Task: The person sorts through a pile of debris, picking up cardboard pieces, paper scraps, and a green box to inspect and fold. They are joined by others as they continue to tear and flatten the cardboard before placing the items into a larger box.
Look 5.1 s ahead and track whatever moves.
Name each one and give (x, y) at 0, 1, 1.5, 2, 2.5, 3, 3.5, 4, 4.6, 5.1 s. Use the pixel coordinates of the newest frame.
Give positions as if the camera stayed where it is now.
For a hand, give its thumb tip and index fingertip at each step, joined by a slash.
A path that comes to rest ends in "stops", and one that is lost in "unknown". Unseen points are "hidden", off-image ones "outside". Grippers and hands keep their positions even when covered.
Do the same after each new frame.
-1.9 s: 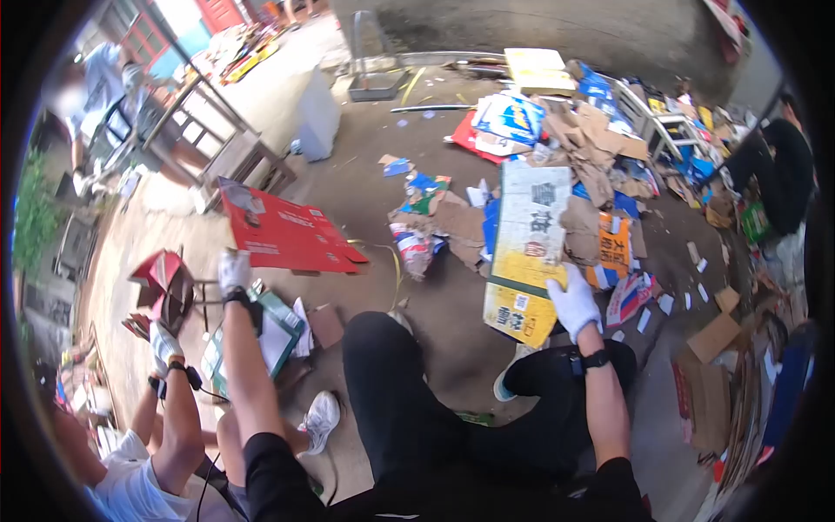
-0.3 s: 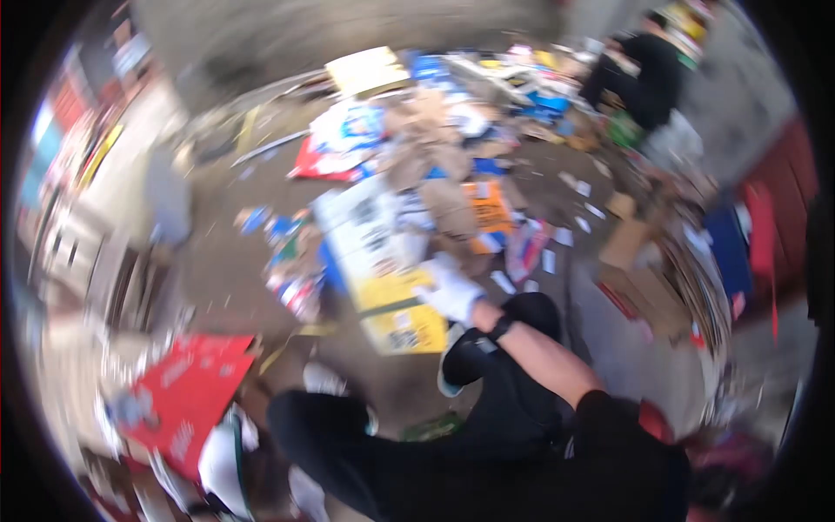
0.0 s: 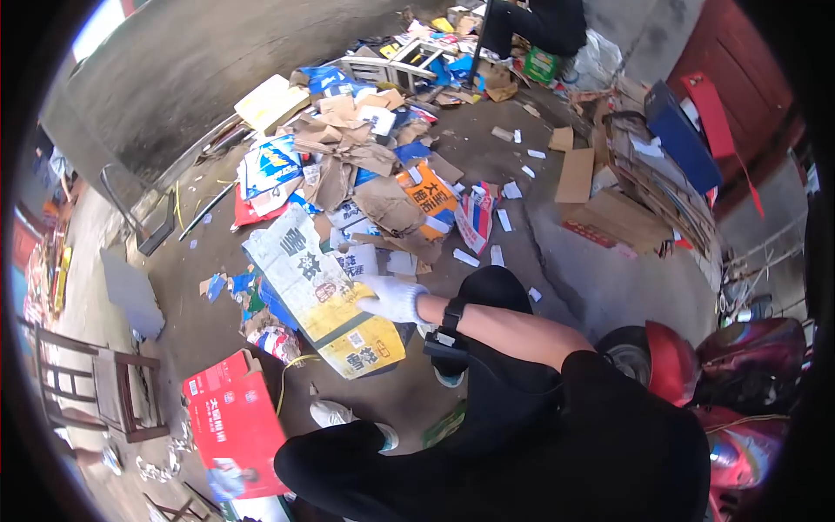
white, yellow and blue flattened beer carton: (324, 290) (547, 245) stops
orange carton with torn brown backing: (420, 201) (420, 201) (424, 171) (271, 237) (266, 285) stops
small yellow cardboard box: hidden hidden hidden hidden hidden (413, 182) (413, 182) (434, 190) (403, 209) (420, 178)
right hand: (361, 306)/(357, 281) (451, 227)/(453, 235) (429, 194)/(431, 189) (362, 195)/(361, 206) (494, 219)/(490, 230) (470, 244)/(473, 251) (414, 184)/(410, 156) (425, 172)/(420, 177) (414, 185)/(402, 174) (444, 170)/(439, 161)

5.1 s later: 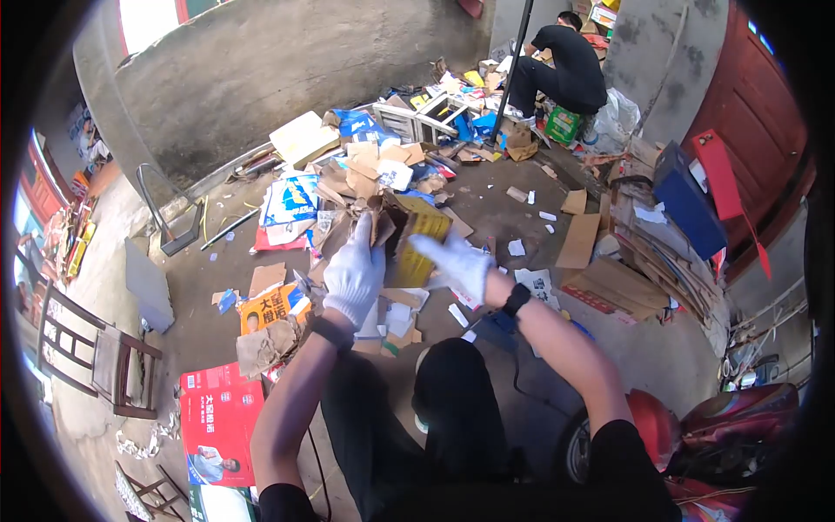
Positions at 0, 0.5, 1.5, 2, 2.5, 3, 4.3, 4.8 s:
small yellow cardboard box: (412, 239) (420, 232) (431, 275) (430, 283) (420, 295) (439, 297) (607, 397) outside
left hand: (381, 247)/(370, 221) (396, 268)/(381, 226) (388, 291)/(382, 297) (401, 300)/(383, 316) (401, 309)/(406, 293) (413, 322)/(418, 318) (596, 397)/(599, 356) (561, 397)/(561, 372)
right hand: (415, 240)/(421, 229) (399, 268)/(415, 239) (462, 326)/(457, 318) (442, 315)/(443, 319) (432, 303)/(451, 279) (468, 292)/(457, 276) (631, 458)/(641, 436) outside

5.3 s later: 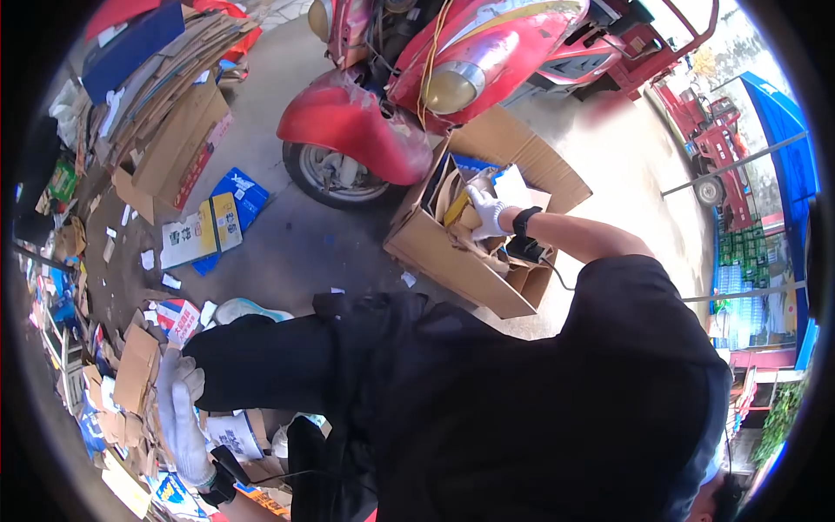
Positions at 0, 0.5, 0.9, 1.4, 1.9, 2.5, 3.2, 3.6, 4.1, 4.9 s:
white, yellow and blue flattened beer carton: (206, 230) (206, 230) (206, 230) (206, 230) (206, 236) (223, 218) (210, 254) (208, 250) (184, 251) (94, 360)
small yellow cardboard box: (465, 209) (477, 228) (481, 232) hidden hidden hidden hidden hidden hidden hidden
red, white and blue carton scrap: (176, 318) (176, 318) (176, 318) (176, 318) (176, 318) (176, 318) (176, 318) (171, 319) (122, 326) hidden
left hand: (172, 386)/(170, 353) (163, 382)/(165, 364) (142, 416)/(148, 403) (186, 393)/(192, 391) (218, 381)/(227, 379) (225, 368)/(234, 368) (229, 360)/(238, 360) (175, 290)/(169, 293) (118, 334)/(120, 330) (114, 440)/(106, 442)
right hand: (470, 241)/(472, 188) (461, 214)/(479, 217) (457, 236)/(462, 224) (217, 231)/(228, 218) (231, 207)/(238, 202) (230, 169)/(234, 162) (209, 217)/(213, 213) (210, 216)/(212, 209) (178, 217)/(179, 209) (92, 326)/(91, 327)

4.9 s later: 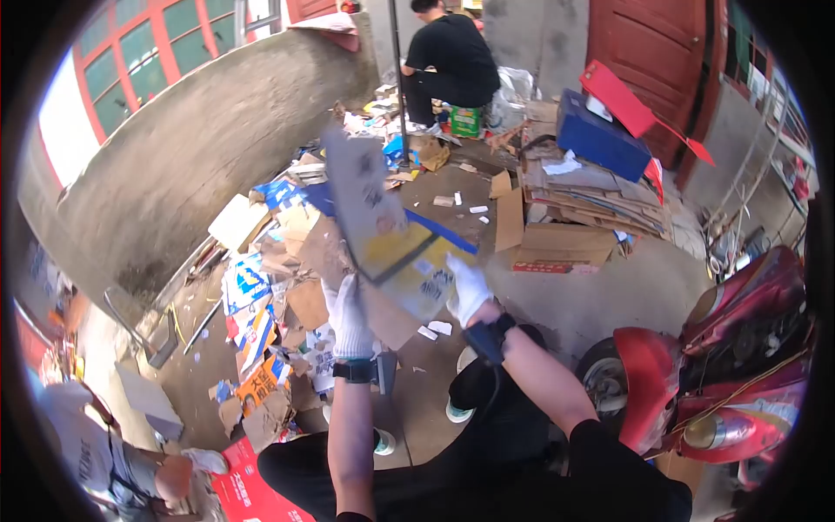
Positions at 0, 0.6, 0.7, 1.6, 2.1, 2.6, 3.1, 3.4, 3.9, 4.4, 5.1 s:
white, yellow and blue flattened beer carton: (389, 232) (373, 287) (393, 301) (278, 313) (267, 504) (246, 493) stops
torn white and blue beer carton: (353, 335) (353, 335) (353, 335) (353, 335) (353, 335) (353, 335) (353, 335) (353, 335) (353, 335) (348, 342) (374, 325)
left hand: (355, 279)/(342, 262) (340, 325)/(325, 304) (346, 338)/(334, 313) (211, 422)/(198, 397) (302, 510)/(303, 511) (304, 440)/(306, 432) (270, 391)/(270, 391) (307, 350)/(303, 349) (303, 333)/(285, 331) (318, 331)/(323, 338) (355, 326)/(357, 329)
right hand: (450, 251)/(444, 246) (439, 302)/(445, 288) (436, 305)/(438, 287) (332, 318)/(318, 334) (396, 311)/(385, 323) (439, 297)/(428, 304) (414, 319)/(403, 325) (399, 332)/(396, 336) (398, 325)/(399, 331) (353, 328)/(358, 328) (393, 306)/(404, 300)

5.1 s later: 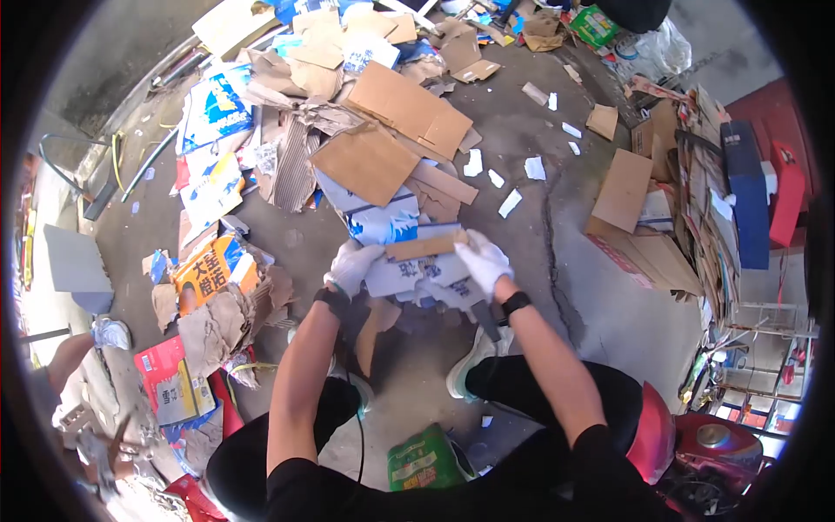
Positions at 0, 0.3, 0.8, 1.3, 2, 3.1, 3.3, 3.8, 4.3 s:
torn white and blue beer carton: (402, 241) (346, 175) (68, 218) (151, 406) (183, 421) stops
white cardboard piece with blue lettering: hidden hidden hidden hidden (375, 349) (393, 296) (412, 280) (493, 361) (176, 467)
left hand: (380, 250)/(377, 249) (318, 232)/(320, 224) (59, 353)/(58, 331) (219, 477)/(219, 467) (301, 359)/(298, 348) (367, 293)/(367, 287) (382, 274)/(372, 265) (429, 385)/(419, 314) (258, 481)/(268, 474)
right hand: (458, 246)/(470, 233) (557, 247)/(543, 215) (601, 326)/(573, 292) (619, 360)/(588, 333) (445, 350)/(445, 345) (426, 303)/(430, 299) (434, 297)/(446, 289) (527, 365)/(532, 316) (540, 428)/(531, 374)

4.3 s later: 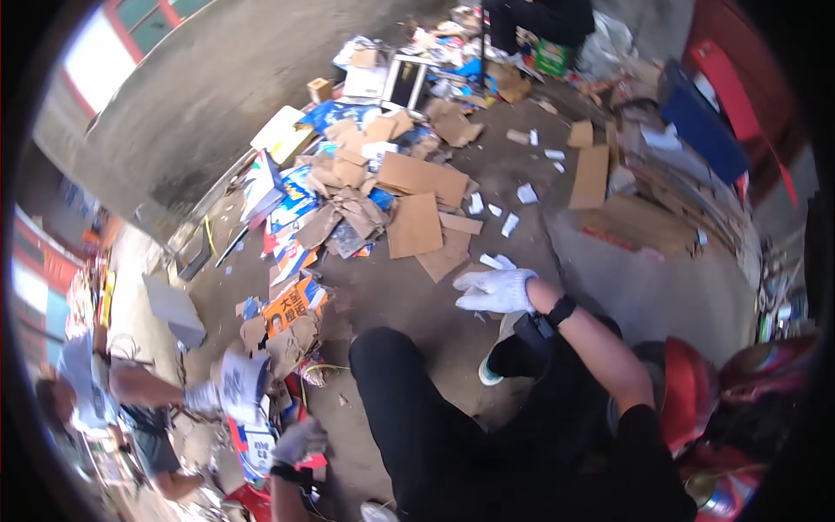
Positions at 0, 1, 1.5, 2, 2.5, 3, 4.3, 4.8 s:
square brown cardboard piece: (415, 224) (415, 224) (415, 224) (415, 224) (415, 224) (488, 226) (196, 152) (291, 378)
white cardboard piece with blue lettering: (243, 385) hidden hidden hidden hidden hidden (239, 436) hidden
crumpled brown corrugated paper: (343, 213) (349, 203) (373, 189) (394, 202) (457, 207) (457, 206) (111, 213) (251, 411)
left hand: (303, 416)/(313, 419) (369, 217)/(360, 225) (383, 211)/(388, 214) (423, 226)/(417, 235) (462, 247)/(460, 248) (464, 227)/(463, 228) (122, 216)/(130, 216) (280, 450)/(283, 437)
right hand: (462, 299)/(462, 277) (482, 270)/(477, 250) (477, 280)/(470, 257) (479, 278)/(472, 256) (499, 248)/(506, 254) (487, 232)/(492, 237) (518, 221)/(495, 235) (517, 248)/(504, 261)

